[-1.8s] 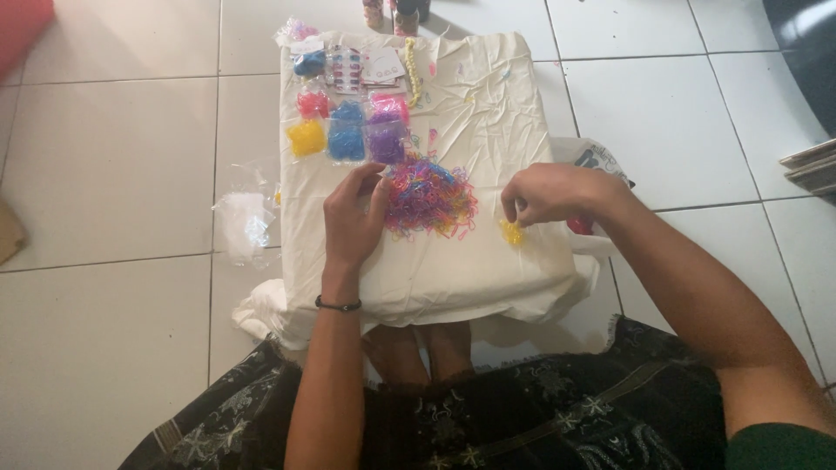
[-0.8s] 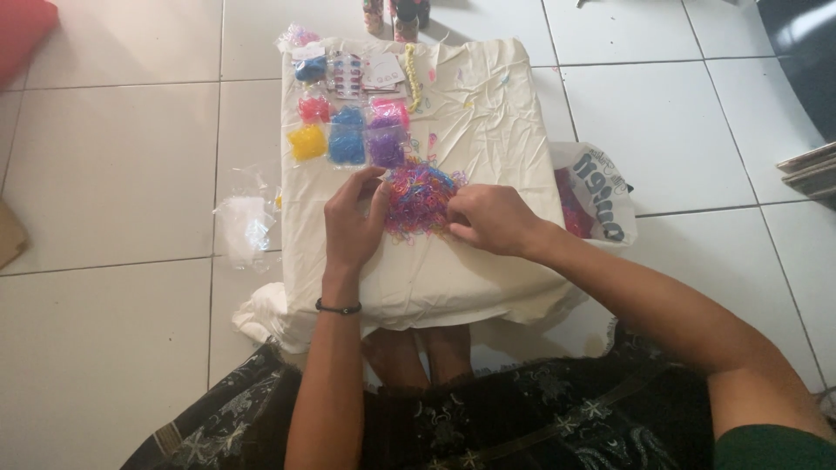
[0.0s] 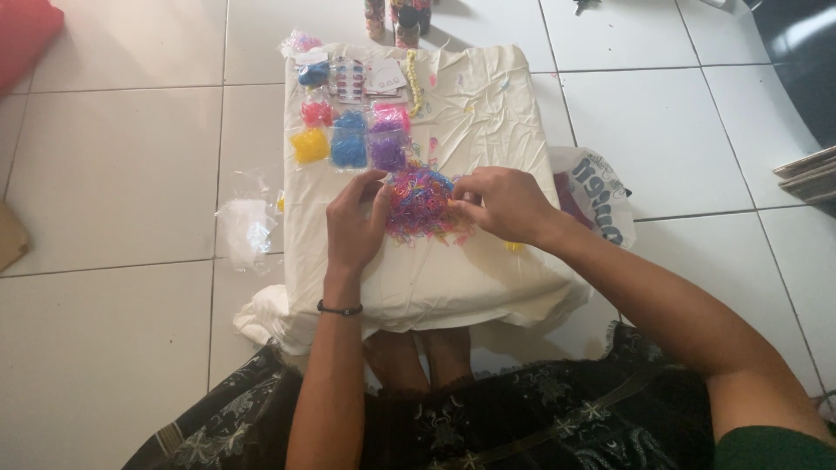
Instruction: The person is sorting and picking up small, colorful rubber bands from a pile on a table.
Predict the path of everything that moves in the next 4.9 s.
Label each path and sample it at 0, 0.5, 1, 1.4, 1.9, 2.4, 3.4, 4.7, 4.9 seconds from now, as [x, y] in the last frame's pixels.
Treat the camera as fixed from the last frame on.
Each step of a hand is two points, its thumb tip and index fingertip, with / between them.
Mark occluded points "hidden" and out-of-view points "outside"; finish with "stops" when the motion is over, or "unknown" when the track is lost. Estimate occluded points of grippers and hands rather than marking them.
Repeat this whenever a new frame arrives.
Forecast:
right hand: [460, 206]/[456, 205] [465, 199]/[461, 193] [470, 192]/[462, 197] [492, 210]/[490, 209] [524, 222]/[520, 219] [516, 203]/[518, 201] [467, 200]/[468, 198] [545, 223]/[543, 222] [529, 223]/[525, 221]

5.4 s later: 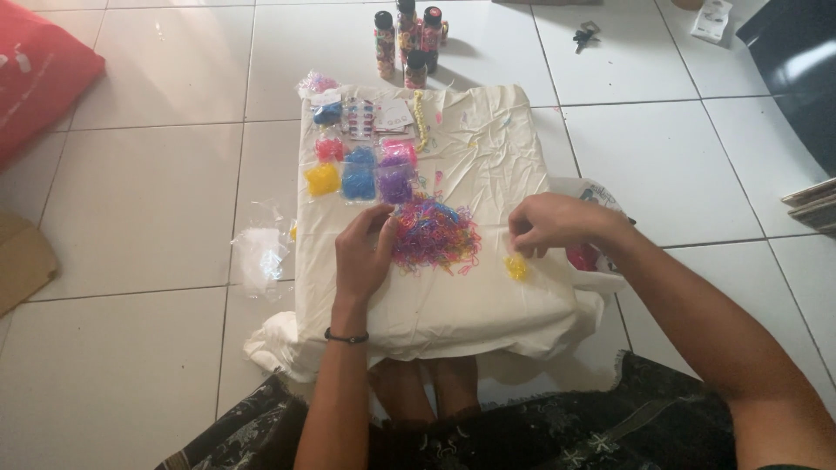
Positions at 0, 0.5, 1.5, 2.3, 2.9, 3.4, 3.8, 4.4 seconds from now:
pile of multicolored rubber bands: [435, 236] [435, 236] [435, 236] [421, 233] [412, 231] [414, 229] [418, 224] [418, 241]
left hand: [392, 218]/[392, 208] [392, 220]/[393, 210] [403, 224]/[400, 212] [483, 277]/[497, 239] [474, 256]/[482, 239] [473, 262]/[478, 256] [466, 253]/[470, 248] [352, 223]/[338, 206]
right hand: [520, 250]/[518, 248] [517, 248]/[521, 248] [516, 203]/[513, 205] [522, 205]/[520, 206] [528, 204]/[526, 205] [527, 206]/[525, 206] [527, 202]/[527, 202] [515, 224]/[512, 220]

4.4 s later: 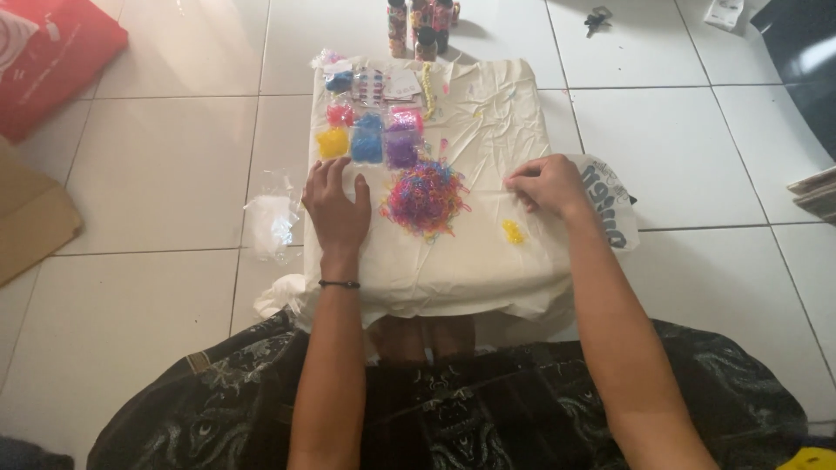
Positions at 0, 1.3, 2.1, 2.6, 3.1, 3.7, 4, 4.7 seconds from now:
right hand: [513, 185]/[511, 182] [501, 177]/[506, 177] [465, 212]/[467, 207] [507, 180]/[512, 179] [480, 196]/[477, 190] [464, 204]/[460, 198] [463, 207]/[465, 202] [485, 192]/[484, 186]

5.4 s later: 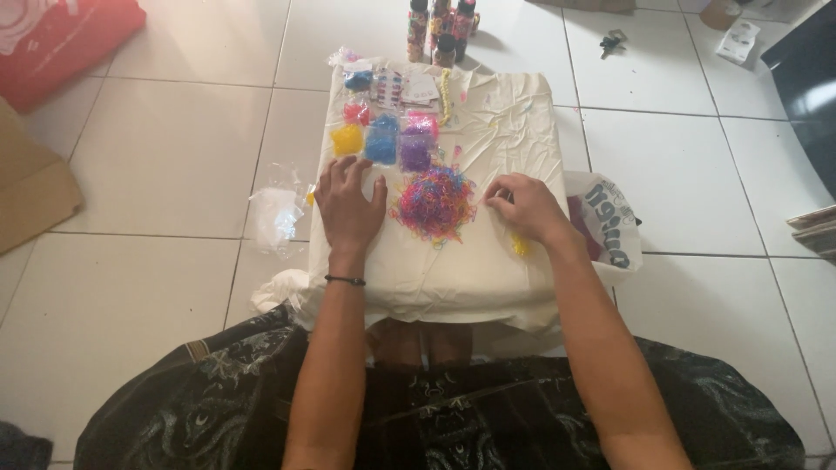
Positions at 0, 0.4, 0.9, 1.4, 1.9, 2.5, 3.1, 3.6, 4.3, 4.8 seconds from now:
right hand: [490, 201]/[488, 196] [532, 185]/[529, 180] [527, 187]/[528, 183] [526, 188]/[528, 186] [498, 187]/[497, 182] [476, 197]/[480, 196] [489, 198]/[481, 191] [536, 181]/[529, 175] [495, 206]/[491, 199] [478, 206]/[478, 200]

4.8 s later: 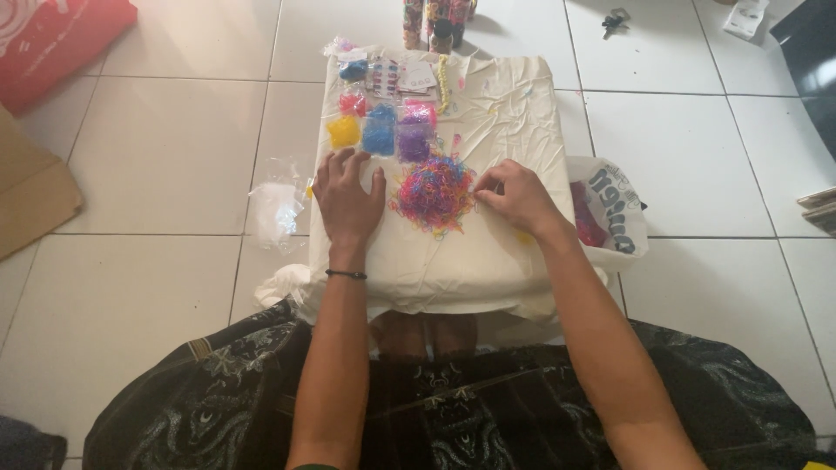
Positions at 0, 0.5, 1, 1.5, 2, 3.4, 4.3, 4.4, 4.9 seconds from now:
right hand: [477, 196]/[477, 190] [503, 178]/[502, 172] [536, 171]/[532, 162] [533, 177]/[514, 167] [541, 176]/[516, 162] [523, 188]/[526, 183] stops

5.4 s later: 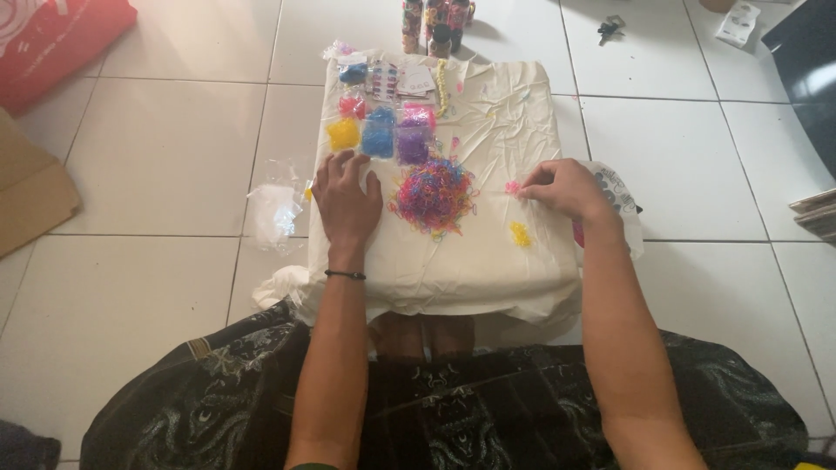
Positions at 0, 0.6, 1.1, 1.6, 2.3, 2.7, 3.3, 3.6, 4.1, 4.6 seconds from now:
right hand: [524, 194]/[526, 188] [516, 185]/[514, 176] [515, 184]/[514, 177] [526, 190]/[529, 185] [511, 184]/[517, 180] [496, 187]/[499, 181] [506, 189]/[515, 188] [512, 190]/[518, 189] [492, 188]/[492, 184] [462, 197]/[460, 184]

